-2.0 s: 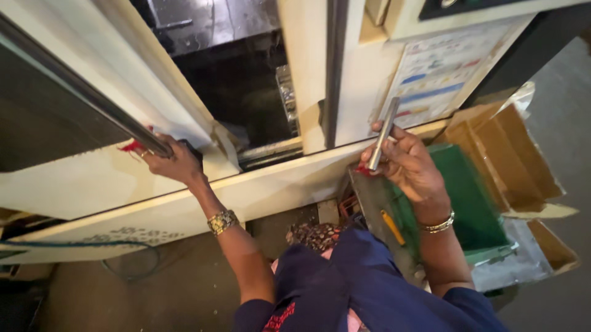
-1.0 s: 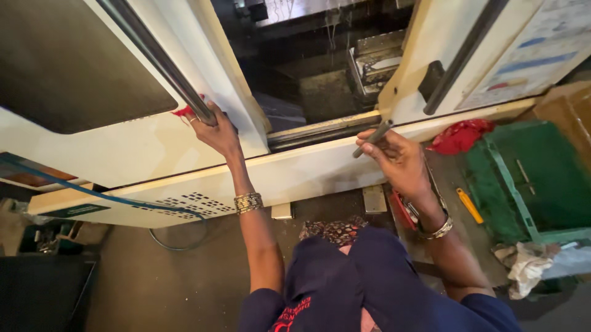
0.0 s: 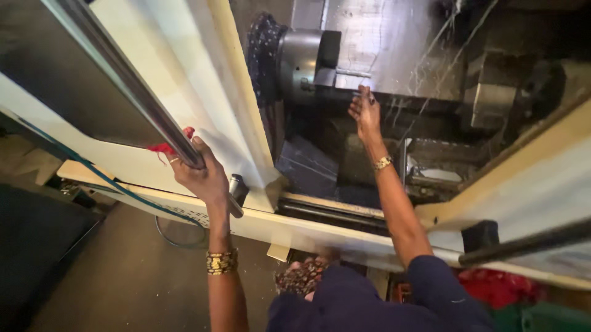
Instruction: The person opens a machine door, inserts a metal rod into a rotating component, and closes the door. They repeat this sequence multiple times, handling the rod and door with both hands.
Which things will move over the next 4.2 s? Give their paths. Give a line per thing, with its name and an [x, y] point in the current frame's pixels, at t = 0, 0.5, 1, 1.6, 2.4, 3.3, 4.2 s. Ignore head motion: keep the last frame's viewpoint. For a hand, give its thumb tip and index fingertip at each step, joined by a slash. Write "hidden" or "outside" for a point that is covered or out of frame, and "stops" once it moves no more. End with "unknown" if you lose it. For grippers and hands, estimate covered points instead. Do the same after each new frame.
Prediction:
white sliding machine door with window: [125, 97] [117, 101] [126, 102] [126, 106] [127, 114] [133, 112] [198, 128]
plain metal rod: [368, 96] [358, 75] [350, 73] [351, 70] [347, 68] [342, 71] [342, 71]
metal rod with machined tip: [354, 74] [369, 86] [367, 77] [380, 86] [361, 83] [350, 96] outside
left hand: [196, 137]/[183, 132] [197, 144]/[185, 139] [201, 142]/[187, 138] [200, 144]/[188, 140] [199, 141]/[187, 137] [219, 136]/[201, 129] [216, 123]/[196, 112]
right hand: [367, 76]/[356, 76] [393, 66]/[370, 68] [383, 53]/[361, 68] [366, 57]/[366, 60] [344, 83]/[351, 62] [334, 101]/[352, 76] outside

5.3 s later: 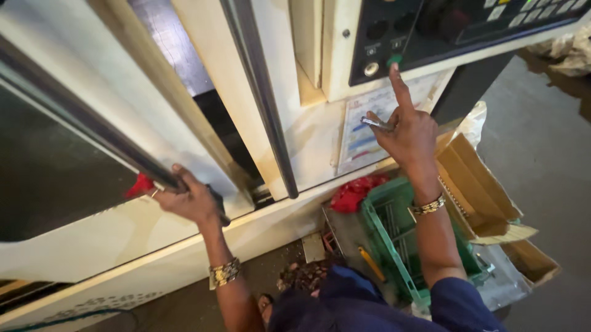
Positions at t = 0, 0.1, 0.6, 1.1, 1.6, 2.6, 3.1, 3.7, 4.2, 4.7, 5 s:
white sliding machine door with window: [83, 180] [92, 174] [101, 147] [106, 147] [92, 150] [61, 243] stops
metal rod with machined tip: [377, 124] [376, 138] [330, 217] [317, 224] [314, 233] [275, 245] [273, 253] [273, 249] [277, 254] [283, 262] [281, 269]
left hand: [178, 167]/[147, 169] [186, 159]/[157, 160] [224, 149]/[196, 145] [247, 163]/[220, 158] [311, 229]/[299, 214] [280, 269]/[258, 240] [269, 275]/[249, 247] [263, 264]/[260, 241] [274, 267]/[258, 245] [285, 278]/[275, 267] [277, 287]/[269, 268]
right hand: [369, 122]/[391, 72] [361, 141]/[370, 104] [324, 223]/[329, 213] [312, 232]/[317, 223] [316, 240]/[315, 228] [273, 256]/[273, 245] [270, 255]/[270, 252] [266, 257]/[263, 245] [280, 252]/[276, 229] [281, 259]/[279, 246] [283, 264]/[280, 240]

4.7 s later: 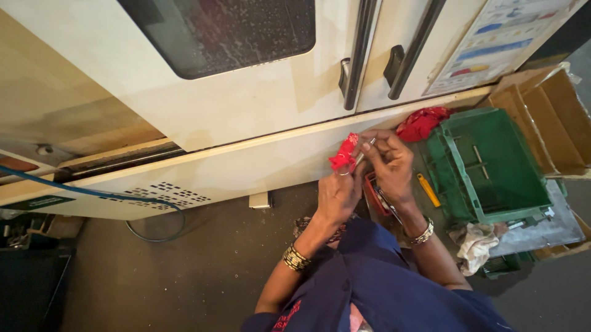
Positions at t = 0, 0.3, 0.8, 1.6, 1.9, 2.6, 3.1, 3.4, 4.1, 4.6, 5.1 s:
metal rod with machined tip: [364, 151] [365, 154] [372, 151] [366, 154] [372, 150] [366, 155] [369, 153] [356, 154] [346, 153] [358, 151] [365, 152]
yellow-handled deburring tool: [428, 190] [428, 190] [428, 190] [428, 190] [428, 190] [428, 190] [428, 190] [428, 190] [421, 183] [389, 168] [390, 163]
left hand: [362, 167]/[355, 156] [361, 167]/[353, 152] [363, 168]/[364, 156] [356, 164]/[352, 153] [366, 159]/[358, 147] [365, 167]/[354, 156] [368, 167]/[363, 161] [355, 162]/[351, 162] [346, 153]/[342, 158] [341, 144]/[362, 161] [373, 157]/[357, 152]
right hand: [365, 147]/[364, 136] [367, 149]/[367, 129] [371, 152]/[384, 133] [372, 152]/[383, 122] [371, 154]/[385, 132] [369, 159]/[383, 131] [373, 148]/[395, 132] [365, 151]/[371, 137] [416, 173]/[420, 166] [378, 167]/[377, 148] [378, 162]/[384, 150]

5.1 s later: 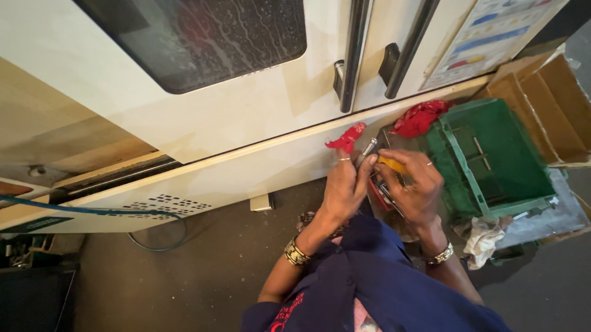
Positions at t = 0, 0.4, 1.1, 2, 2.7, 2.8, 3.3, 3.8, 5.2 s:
metal rod with machined tip: [366, 153] [367, 154] [362, 160] [364, 158] [359, 156] [362, 155] [365, 171] [368, 161] [357, 157]
yellow-handled deburring tool: [392, 164] [392, 164] [400, 162] [388, 173] [388, 165] [400, 162] [397, 167] [395, 166] [378, 174]
left hand: [374, 159]/[358, 154] [377, 160]/[361, 147] [342, 151]/[366, 178] [365, 168]/[356, 155] [366, 160]/[352, 146] [357, 160]/[353, 147] [342, 157]/[369, 166] [363, 172]/[358, 157] [364, 163]/[350, 152]
right hand: [380, 164]/[386, 151] [381, 164]/[387, 152] [381, 161]/[390, 148] [376, 171]/[380, 160] [378, 162]/[385, 149] [382, 157]/[389, 141] [366, 172]/[361, 167] [372, 161]/[375, 148] [369, 168]/[373, 154]

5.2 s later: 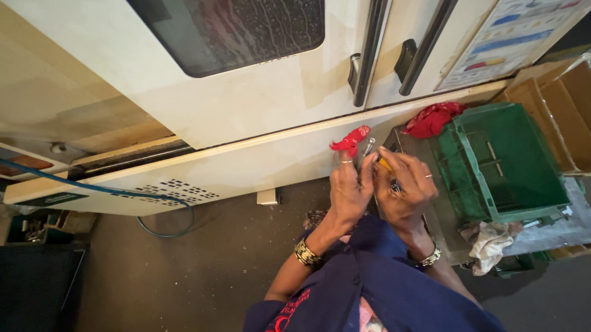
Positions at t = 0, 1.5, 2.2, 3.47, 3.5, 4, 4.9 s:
metal rod with machined tip: [367, 151] [364, 161] [374, 172] [354, 152] stops
yellow-handled deburring tool: [386, 165] [394, 174] [405, 165] [396, 173] [398, 171] [381, 163] [373, 165]
left hand: [374, 157]/[360, 145] [371, 166]/[366, 145] [342, 162]/[364, 192] [354, 166]/[339, 136] [353, 166]/[337, 136] [348, 161]/[345, 153] [359, 155]/[343, 141]
right hand: [378, 162]/[382, 147] [379, 170]/[382, 156] [379, 166]/[375, 167] [366, 172]/[382, 136] [368, 172]/[383, 137] [382, 165]/[382, 152] [364, 163]/[367, 148]

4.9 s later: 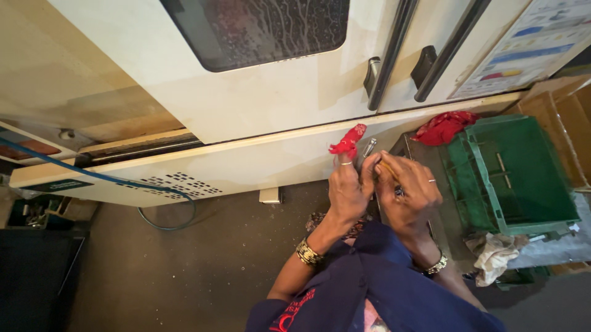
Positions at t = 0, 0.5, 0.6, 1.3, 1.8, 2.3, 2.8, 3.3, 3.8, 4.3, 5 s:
metal rod with machined tip: [368, 152] [366, 153] [364, 157] [378, 169] [369, 155] [374, 159] [373, 157] [373, 163] [373, 159] [372, 159] [379, 173]
yellow-handled deburring tool: [389, 170] [395, 167] [400, 163] [408, 161] [413, 167] [411, 173] [415, 170] [404, 178] [399, 175] [407, 174] [423, 159]
left hand: [374, 159]/[358, 144] [360, 156]/[353, 139] [346, 156]/[360, 156] [351, 170]/[375, 169] [370, 164]/[353, 136] [376, 166]/[366, 153] [377, 164]/[367, 148] [378, 171]/[365, 154] [379, 167]/[366, 156] [367, 166]/[358, 150] [359, 166]/[372, 170]
right hand: [380, 167]/[384, 153] [384, 162]/[386, 149] [392, 159]/[391, 144] [387, 159]/[380, 158] [397, 160]/[395, 146] [387, 162]/[392, 139] [398, 167]/[400, 147] [390, 174]/[389, 158] [387, 171]/[391, 158] [395, 166]/[399, 152] [405, 145]/[397, 146]

